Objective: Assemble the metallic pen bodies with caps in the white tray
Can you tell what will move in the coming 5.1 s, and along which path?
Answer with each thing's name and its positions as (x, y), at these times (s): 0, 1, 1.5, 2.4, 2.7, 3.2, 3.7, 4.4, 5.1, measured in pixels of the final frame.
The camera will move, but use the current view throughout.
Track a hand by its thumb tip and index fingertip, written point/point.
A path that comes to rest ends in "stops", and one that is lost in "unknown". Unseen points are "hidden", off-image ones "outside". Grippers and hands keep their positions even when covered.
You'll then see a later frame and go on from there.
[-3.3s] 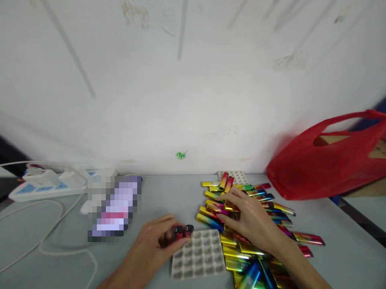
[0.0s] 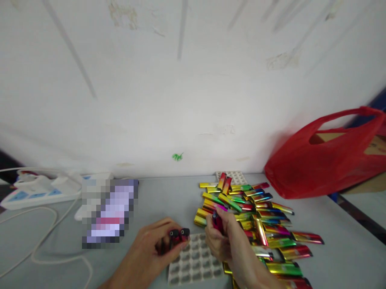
red and gold metallic pen body: (218, 222) (205, 226) (197, 229) (194, 235) stops
magenta and gold metallic pen body: (216, 205) (216, 205) (216, 205) (216, 205) (216, 205) (210, 198) (220, 209) (224, 211) (224, 220)

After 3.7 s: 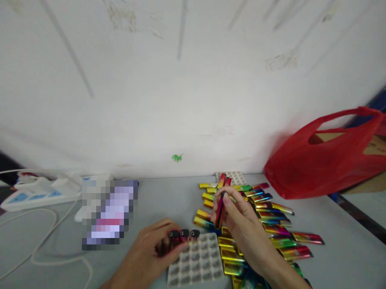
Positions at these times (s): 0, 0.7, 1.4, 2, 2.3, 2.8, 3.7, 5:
magenta and gold metallic pen body: (220, 210) (224, 212) (224, 221) (221, 222) (224, 221) (221, 221) (210, 226) (205, 234)
left hand: (187, 241)/(184, 247) (187, 243)/(185, 246) (187, 242)/(184, 247) (187, 241)/(185, 245) (188, 242)/(185, 246) (187, 240)/(185, 244) (186, 241)/(184, 247) (187, 244)/(189, 235)
right hand: (223, 195)/(215, 199) (224, 195)/(219, 221) (221, 208)/(228, 237) (220, 204)/(222, 237) (221, 205)/(224, 234) (215, 204)/(220, 234) (201, 231)/(198, 231) unknown

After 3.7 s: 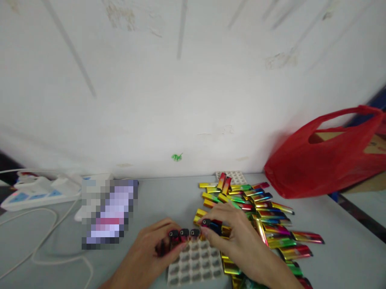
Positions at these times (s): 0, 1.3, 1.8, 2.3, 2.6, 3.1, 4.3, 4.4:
magenta and gold metallic pen body: (210, 226) (205, 233) stops
left hand: (187, 240)/(184, 247) (187, 243)/(190, 235) (185, 243)/(188, 230) (185, 243)/(186, 228) (185, 243)/(187, 226) (185, 243)/(187, 224) (183, 244)/(184, 219) (183, 244)/(184, 219)

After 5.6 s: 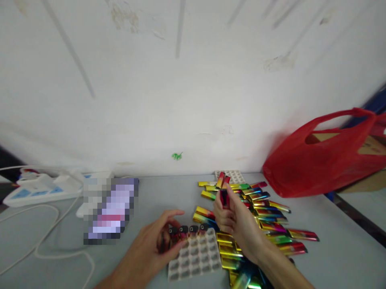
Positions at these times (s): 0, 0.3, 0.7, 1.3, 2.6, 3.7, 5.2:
magenta and gold metallic pen body: (224, 198) (227, 203) (222, 209) (222, 209) (211, 218) (213, 226) (213, 226)
red and gold metallic pen body: (206, 214) (206, 214) (206, 214) (206, 214) (206, 214) (208, 213) (223, 193)
left hand: (182, 239)/(183, 216) (181, 239)/(183, 216) (181, 239)/(183, 215) (181, 239)/(183, 217) (182, 244)/(183, 216) (181, 248)/(183, 217) (183, 244)/(182, 216)
right hand: (225, 186)/(220, 208) (223, 189)/(232, 217) (217, 200)/(226, 223) (220, 197)/(226, 223) (207, 219)/(207, 218) (214, 218)/(213, 214) (216, 190)/(217, 202)

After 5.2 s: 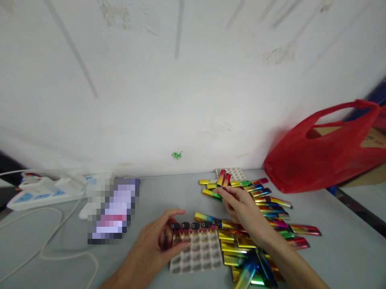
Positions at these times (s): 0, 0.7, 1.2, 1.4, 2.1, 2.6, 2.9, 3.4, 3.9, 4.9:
red and gold metallic pen body: (224, 191) (235, 195) (235, 193) (235, 195) (234, 193) (194, 239) (185, 242) (177, 238) (176, 235) (176, 235)
green and gold metallic pen body: (226, 197) (226, 197) (226, 197) (226, 197) (226, 197) (226, 197) (226, 197) (226, 197) (231, 200) (237, 190)
left hand: (186, 242)/(184, 215) (186, 242)/(185, 215) (185, 244)/(183, 214) (184, 273)/(186, 214) (174, 284)/(185, 211) (181, 282)/(184, 212) (180, 276)/(186, 213) (179, 272)/(186, 214) (181, 267)/(186, 213) (180, 268)/(186, 214)
right hand: (217, 188)/(218, 200) (229, 187)/(241, 206) (230, 182)/(239, 204) (229, 182)/(238, 204) (233, 178)/(230, 191) (201, 248)/(196, 235) (187, 249)/(182, 240) (185, 252)/(174, 236) (226, 195)/(227, 193) (234, 178)/(232, 187)

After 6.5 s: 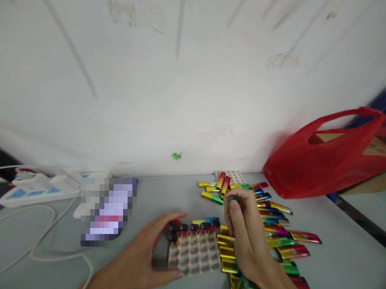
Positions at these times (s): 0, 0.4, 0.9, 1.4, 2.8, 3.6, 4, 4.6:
green and gold metallic pen body: (233, 202) (181, 267) (174, 253) stops
blue and gold metallic pen body: (206, 222) (206, 222) (206, 222) (206, 222) (203, 213) (237, 201) stops
right hand: (230, 204)/(222, 200) (180, 276)/(175, 260) (180, 268)/(169, 258) (181, 269)/(170, 257) (211, 215)/(210, 215) (234, 183)/(222, 190) (230, 190)/(238, 215) (231, 192)/(240, 214)

